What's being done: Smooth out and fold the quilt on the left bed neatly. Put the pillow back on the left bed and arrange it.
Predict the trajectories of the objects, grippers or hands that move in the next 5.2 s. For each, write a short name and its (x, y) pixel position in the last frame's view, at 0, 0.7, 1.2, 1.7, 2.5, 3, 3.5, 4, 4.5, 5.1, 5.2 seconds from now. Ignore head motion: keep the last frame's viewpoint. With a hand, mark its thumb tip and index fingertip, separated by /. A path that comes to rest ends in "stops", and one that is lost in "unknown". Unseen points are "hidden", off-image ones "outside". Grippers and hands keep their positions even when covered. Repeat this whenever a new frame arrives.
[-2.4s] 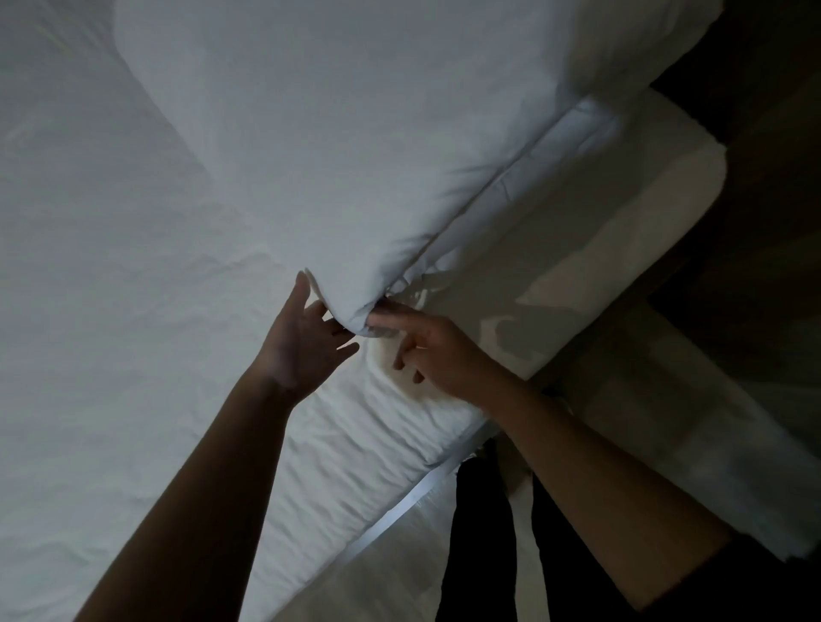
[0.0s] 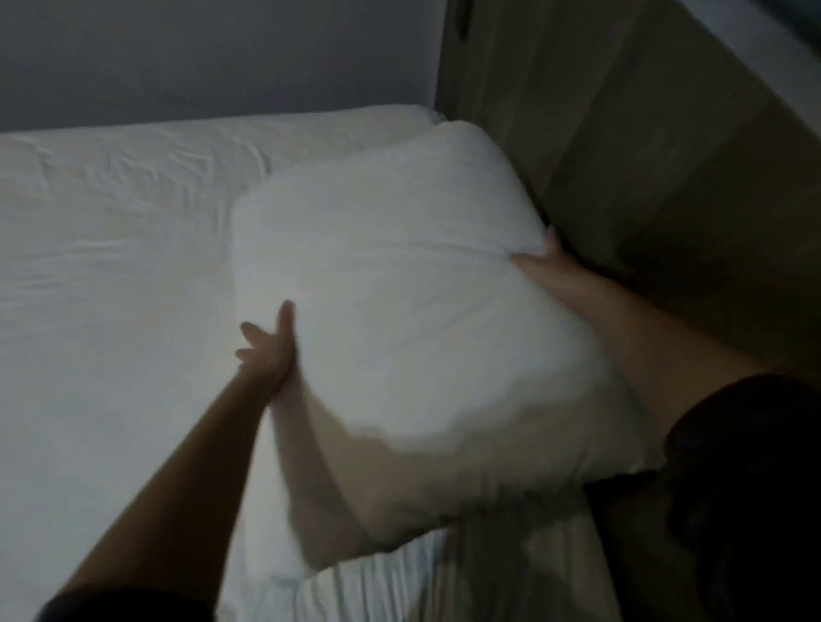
folded white quilt: (423, 327) (415, 330) (412, 335) (411, 334) (410, 320) (417, 340) (397, 342) stops
left hand: (295, 295)/(258, 316) (374, 259)/(332, 225) (288, 281)/(239, 308) (295, 283)/(241, 306) (383, 252)/(359, 222) (438, 284)/(417, 242) (540, 564)/(508, 469) outside unknown
right hand: (502, 249)/(541, 230) (480, 264)/(533, 247) unknown

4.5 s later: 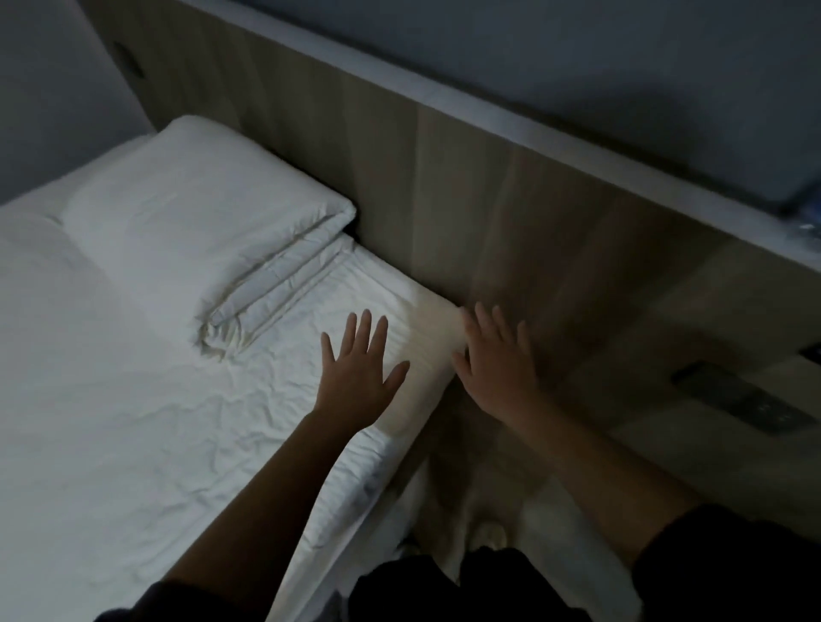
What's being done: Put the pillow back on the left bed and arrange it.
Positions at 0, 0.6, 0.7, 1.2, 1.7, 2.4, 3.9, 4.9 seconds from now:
white pillow: hidden outside outside outside outside outside outside (327, 357)
left hand: (409, 360)/(382, 316) (719, 560)/(686, 466) outside/(803, 543) outside outside outside outside (177, 363)/(173, 374)
right hand: (450, 347)/(462, 306) (794, 585)/outside outside outside outside outside outside (388, 287)/(394, 264)

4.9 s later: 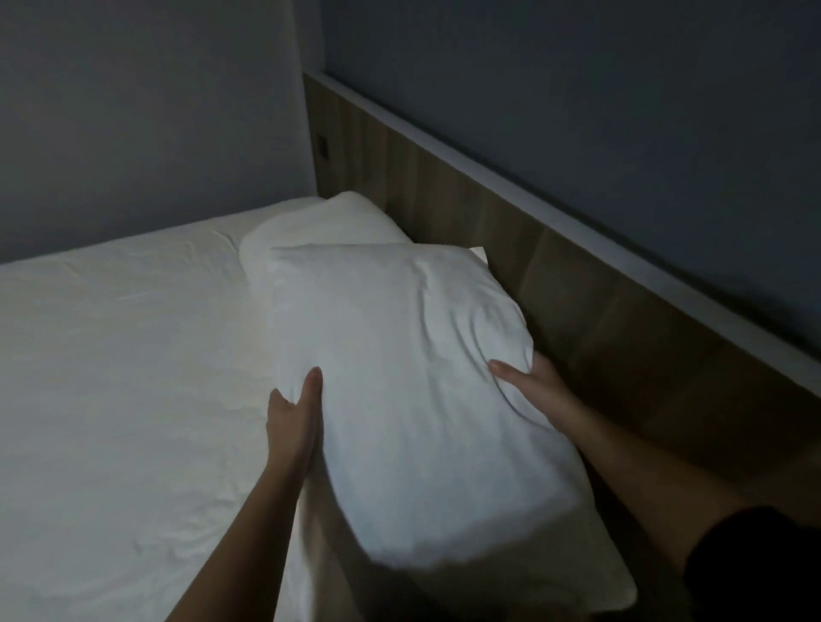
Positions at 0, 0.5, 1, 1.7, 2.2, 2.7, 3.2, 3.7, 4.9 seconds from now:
white pillow: (423, 404) (385, 176) (377, 204) (372, 274) stops
left hand: (314, 367)/(296, 376) (298, 196)/(290, 213) (363, 239)/(337, 231) (405, 276)/(380, 276) (532, 294)/(518, 263) outside unknown
right hand: (488, 363)/(496, 346) (408, 152)/(423, 159) (395, 231)/(401, 221) (448, 281)/(449, 270) (571, 312)/(581, 290) outside unknown

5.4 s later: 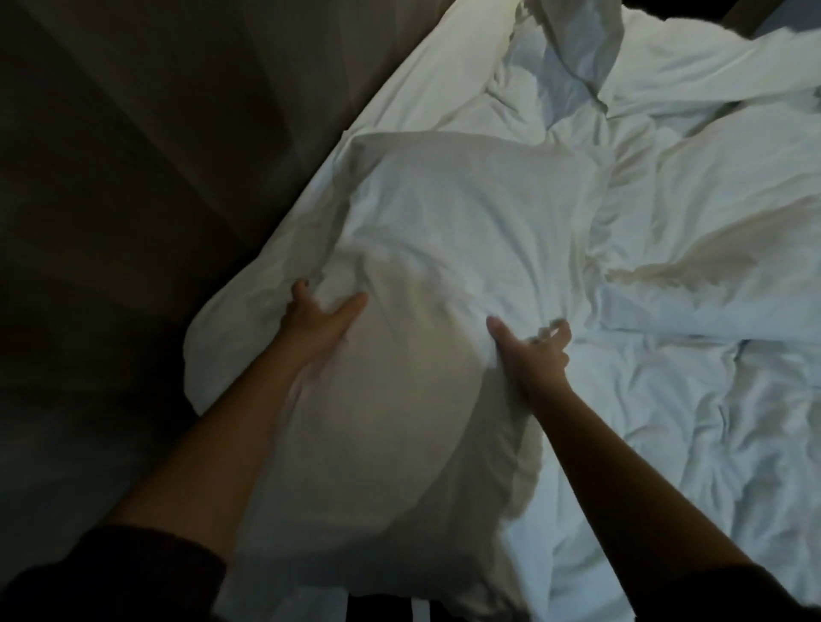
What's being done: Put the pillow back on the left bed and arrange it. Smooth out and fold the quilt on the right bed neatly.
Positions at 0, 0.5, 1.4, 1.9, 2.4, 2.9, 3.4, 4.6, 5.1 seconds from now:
white pillow: (417, 353) (427, 374) outside hidden hidden hidden outside hidden hidden
left hand: (367, 293)/(306, 282) (368, 308)/(314, 309) outside unknown
right hand: (488, 320)/(554, 322) (492, 348)/(528, 348) outside unknown

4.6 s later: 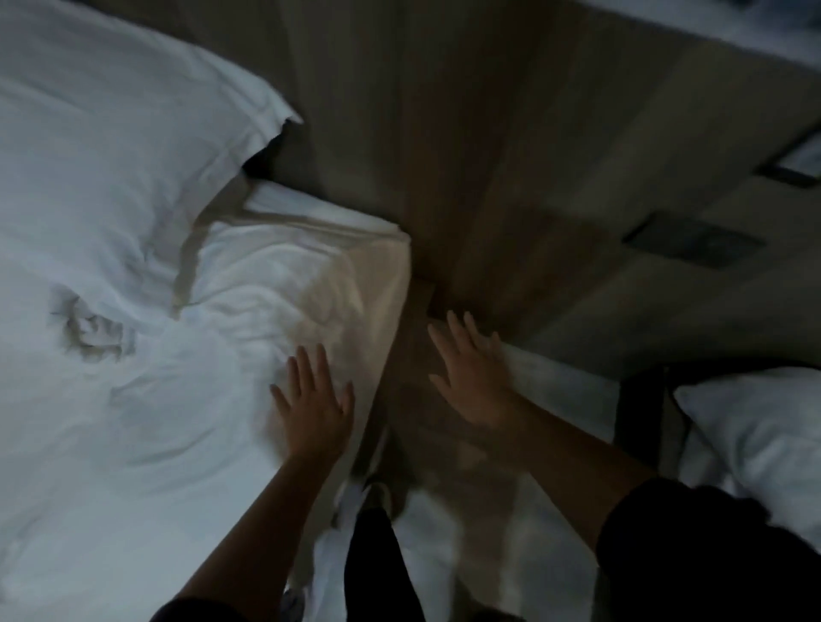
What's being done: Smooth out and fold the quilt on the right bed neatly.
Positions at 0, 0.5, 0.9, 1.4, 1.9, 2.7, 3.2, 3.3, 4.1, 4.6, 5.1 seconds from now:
rumpled white quilt: (763, 436) (763, 436) (763, 436) (763, 436) (763, 436) outside outside outside outside outside outside
left hand: (348, 382)/(320, 353) outside/(777, 529) outside outside outside outside outside outside (789, 393)/(748, 406) (780, 390)/(755, 367) outside
right hand: (429, 371)/(431, 321) outside outside outside outside outside outside outside outside outside outside

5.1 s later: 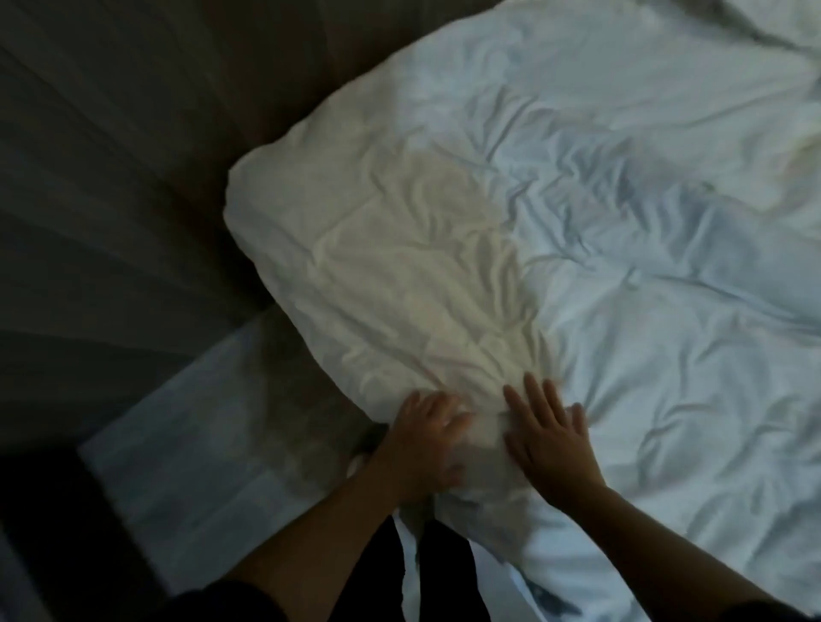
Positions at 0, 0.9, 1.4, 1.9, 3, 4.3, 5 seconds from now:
rumpled white quilt: (603, 269) (661, 410) (769, 490) (804, 490) outside outside outside
left hand: (467, 474)/(466, 425) (534, 563)/(545, 541) outside outside outside outside outside
right hand: (505, 435)/(508, 398) (616, 581)/(603, 560) outside outside outside outside outside

